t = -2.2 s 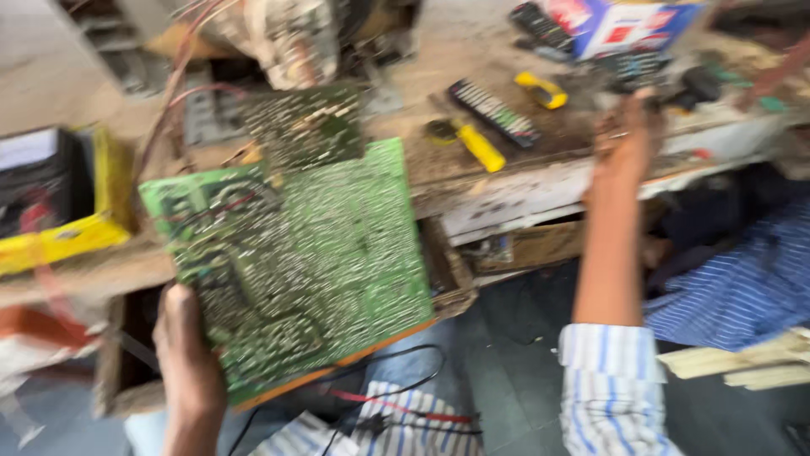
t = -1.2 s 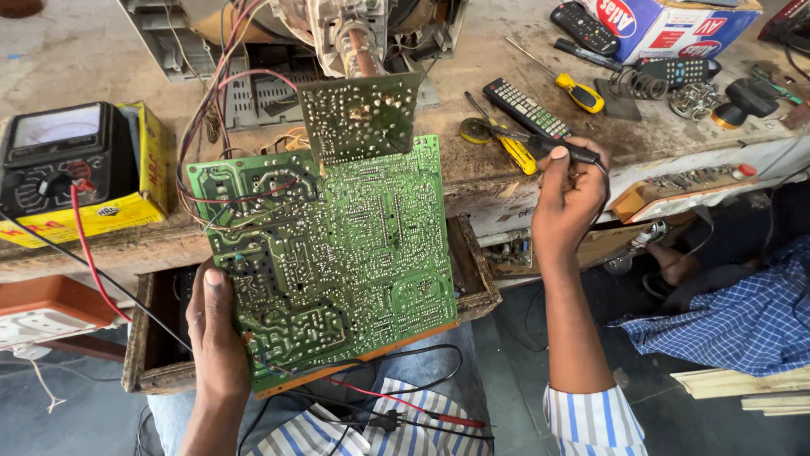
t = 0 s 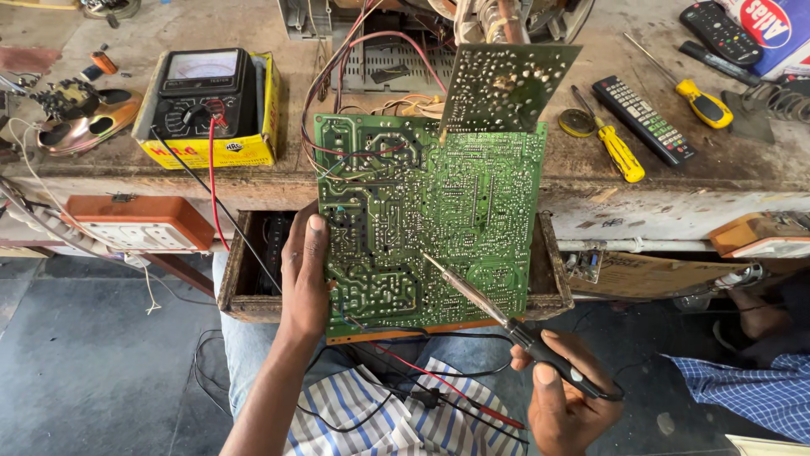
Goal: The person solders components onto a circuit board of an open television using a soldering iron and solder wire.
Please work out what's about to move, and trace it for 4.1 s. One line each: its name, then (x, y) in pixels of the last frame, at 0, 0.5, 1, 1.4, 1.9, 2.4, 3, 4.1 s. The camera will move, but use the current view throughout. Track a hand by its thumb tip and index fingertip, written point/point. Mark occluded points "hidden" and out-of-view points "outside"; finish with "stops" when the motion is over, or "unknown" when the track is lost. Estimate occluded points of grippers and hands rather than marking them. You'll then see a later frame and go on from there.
black-handled soldering iron: (516, 331) (503, 321) (503, 324) (500, 323) (470, 343) (468, 344) (474, 342) (478, 342)
right hand: (545, 361)/(551, 335) (529, 352)/(536, 323) (530, 353)/(536, 327) (528, 355)/(532, 327) (477, 383)/(501, 362) (469, 382)/(500, 355) (480, 376)/(501, 353) (481, 376)/(502, 351)

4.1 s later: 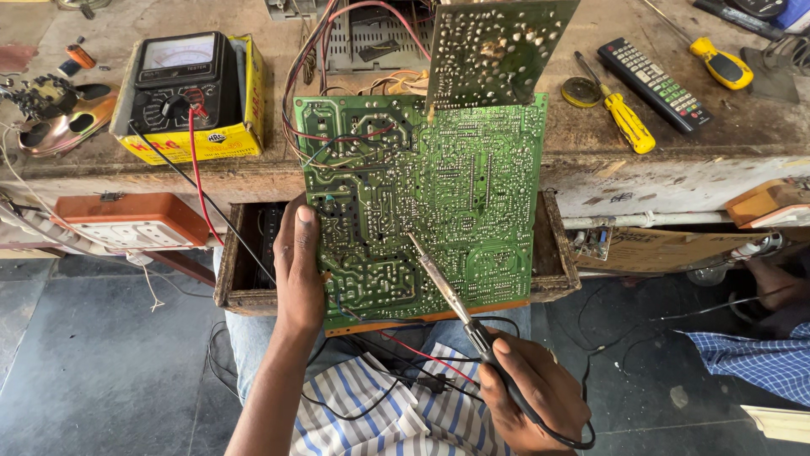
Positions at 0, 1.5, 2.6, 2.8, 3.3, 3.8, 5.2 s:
right hand: (480, 366)/(500, 339) (478, 364)/(496, 337) (469, 366)/(480, 346) (467, 366)/(479, 344) (471, 366)/(483, 345) (483, 365)/(499, 344) (492, 365)/(514, 339)

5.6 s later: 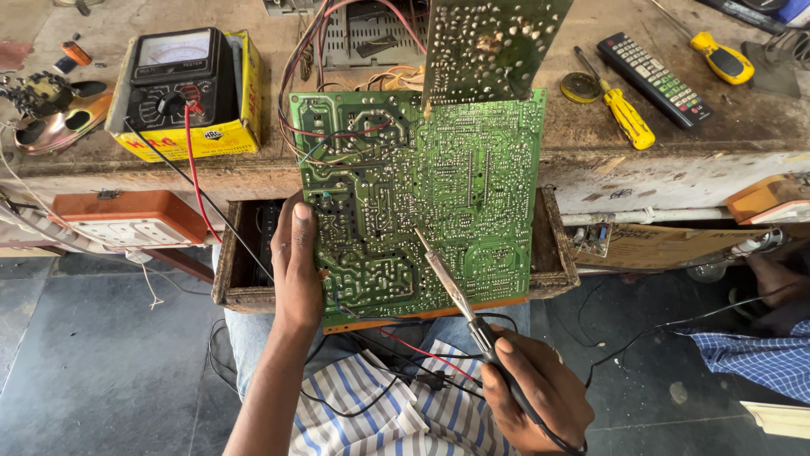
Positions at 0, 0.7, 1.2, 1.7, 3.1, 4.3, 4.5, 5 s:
black-handled soldering iron: (480, 329) (472, 329) (475, 329) (487, 334) (653, 128) (496, 316) stops
right hand: (482, 364)/(503, 338) (475, 367)/(492, 341) (477, 364)/(495, 340) (493, 373)/(508, 344) (656, 143)/(676, 129) (508, 346)/(525, 327) stops

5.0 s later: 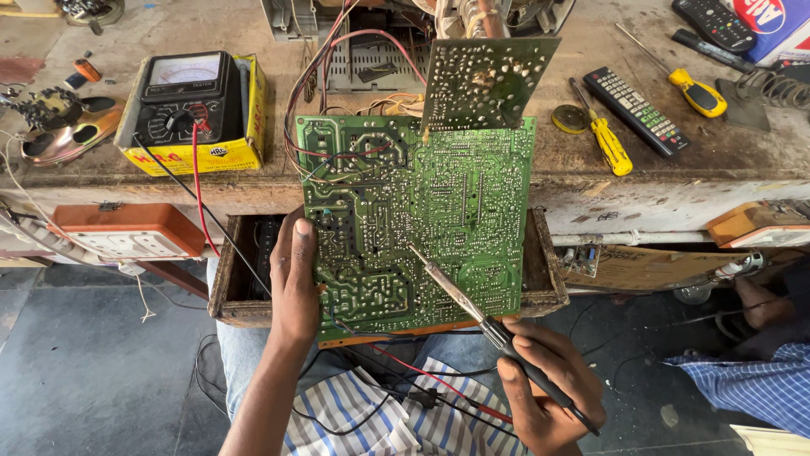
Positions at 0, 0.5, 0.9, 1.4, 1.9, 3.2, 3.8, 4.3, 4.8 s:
black-handled soldering iron: (492, 329) (491, 330) (496, 327) (497, 324) (496, 325) (508, 311) (507, 312) (507, 312) (510, 317)
right hand: (505, 357)/(521, 337) (503, 359)/(520, 340) (508, 357)/(526, 337) (512, 355)/(527, 333) (512, 356)/(527, 333) (524, 342)/(534, 315) (523, 343)/(534, 315) (523, 340)/(534, 315) (524, 348)/(538, 324)

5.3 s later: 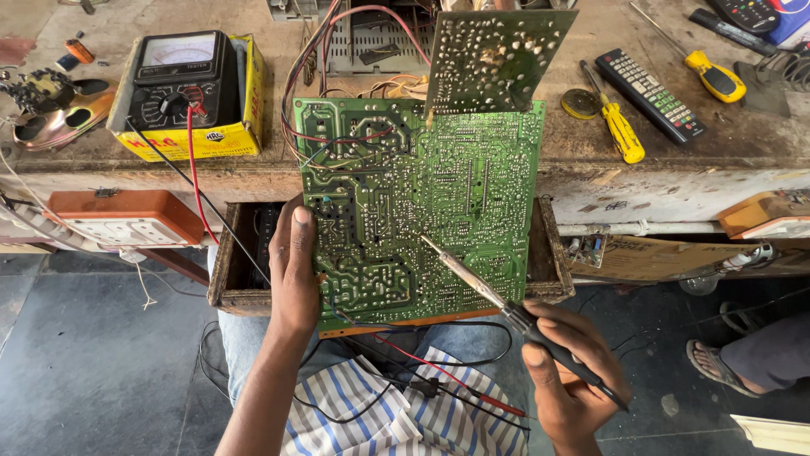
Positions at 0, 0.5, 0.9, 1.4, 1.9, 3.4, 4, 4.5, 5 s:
right hand: (530, 347)/(547, 324) (533, 341)/(544, 317) (514, 356)/(529, 336) (523, 351)/(538, 331) (525, 347)/(543, 324) (522, 340)/(534, 316) (523, 332)/(536, 306) stops

